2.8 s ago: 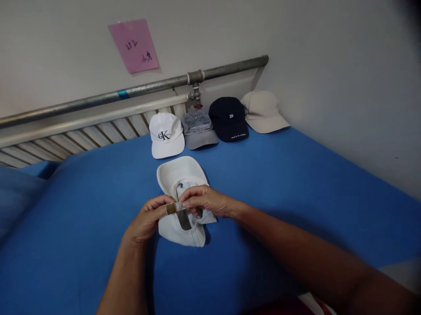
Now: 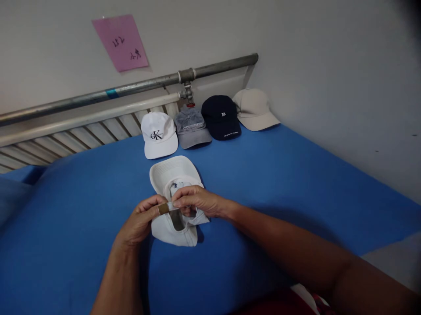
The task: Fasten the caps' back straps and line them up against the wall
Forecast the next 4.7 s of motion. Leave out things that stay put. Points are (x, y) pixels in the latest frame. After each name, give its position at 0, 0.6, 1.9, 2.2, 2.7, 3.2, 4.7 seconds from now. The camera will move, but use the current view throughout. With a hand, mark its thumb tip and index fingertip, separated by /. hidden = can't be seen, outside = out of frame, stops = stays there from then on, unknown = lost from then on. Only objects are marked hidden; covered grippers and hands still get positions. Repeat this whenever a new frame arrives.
left hand: (164, 206)/(166, 208) (166, 204)/(168, 208) (167, 208)/(169, 211) (169, 211)/(169, 212) (157, 194)/(168, 197) (167, 206)/(161, 217) (174, 210)/(172, 210)

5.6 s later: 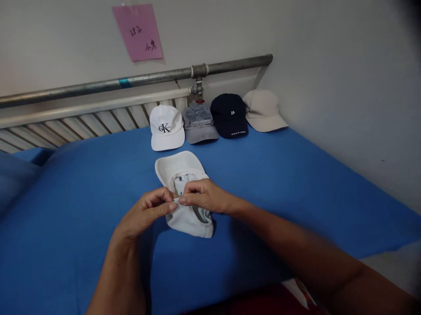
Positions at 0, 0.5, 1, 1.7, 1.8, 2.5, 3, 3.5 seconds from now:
left hand: (176, 203)/(169, 209) (178, 199)/(172, 205) (176, 201)/(185, 201) (176, 195)/(183, 185) (173, 189)/(179, 182) (181, 195)/(178, 180) (181, 196)/(177, 182) (180, 197)/(176, 185)
right hand: (177, 202)/(189, 203) (181, 208)/(178, 200) (191, 198)/(185, 193) (191, 199)/(187, 203) (188, 202)/(189, 203) (190, 194)/(193, 199) (190, 196)/(190, 198) (189, 201)/(184, 192)

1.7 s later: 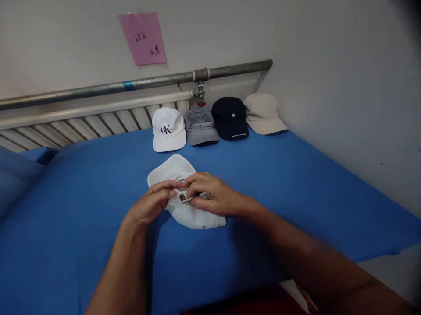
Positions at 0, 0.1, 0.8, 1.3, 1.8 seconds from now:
right hand: (192, 198)/(188, 202) (190, 201)/(191, 202) (191, 193)/(194, 198) (192, 195)/(191, 197) (190, 200)/(186, 191)

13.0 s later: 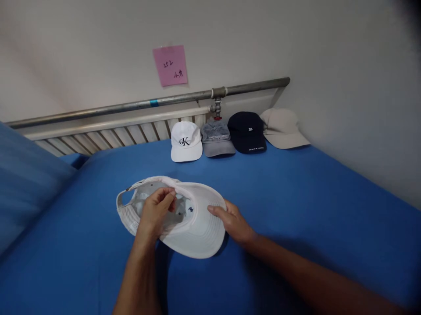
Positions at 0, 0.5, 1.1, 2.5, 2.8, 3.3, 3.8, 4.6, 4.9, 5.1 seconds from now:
white baseball cap with grey stitching and brass buckle: (174, 215) (174, 214) (172, 216) (186, 212) stops
left hand: (178, 191)/(176, 193) (177, 191)/(174, 193) (187, 193)/(181, 201) (185, 192)/(185, 197) (190, 198)/(190, 203) (187, 197)/(185, 202) (182, 199)/(180, 206) (180, 201)/(177, 208) (179, 208)/(180, 206) (176, 209)/(180, 205)
right hand: (208, 206)/(203, 199) (209, 203)/(205, 201) (198, 209)/(185, 198) (194, 186)/(189, 191) (195, 188)/(191, 191) (197, 189)/(195, 190) stops

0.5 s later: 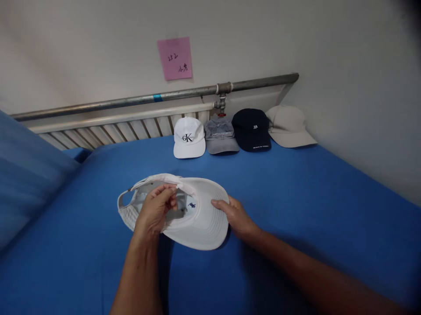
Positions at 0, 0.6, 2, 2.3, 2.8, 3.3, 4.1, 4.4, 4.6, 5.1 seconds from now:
white baseball cap with grey stitching and brass buckle: (176, 210) (174, 212) (188, 208) stops
left hand: (179, 187)/(176, 188) (189, 189)/(183, 197) (187, 189)/(186, 194) (191, 194)/(192, 200) (188, 193)/(187, 199) (184, 195)/(182, 202) (181, 197)/(179, 204) (180, 204)/(181, 202) (178, 205)/(182, 201) (184, 204)/(185, 208)
right hand: (211, 200)/(207, 197) (200, 205)/(187, 194) (196, 183)/(191, 187) (197, 185)/(193, 187) (199, 186)/(196, 186) stops

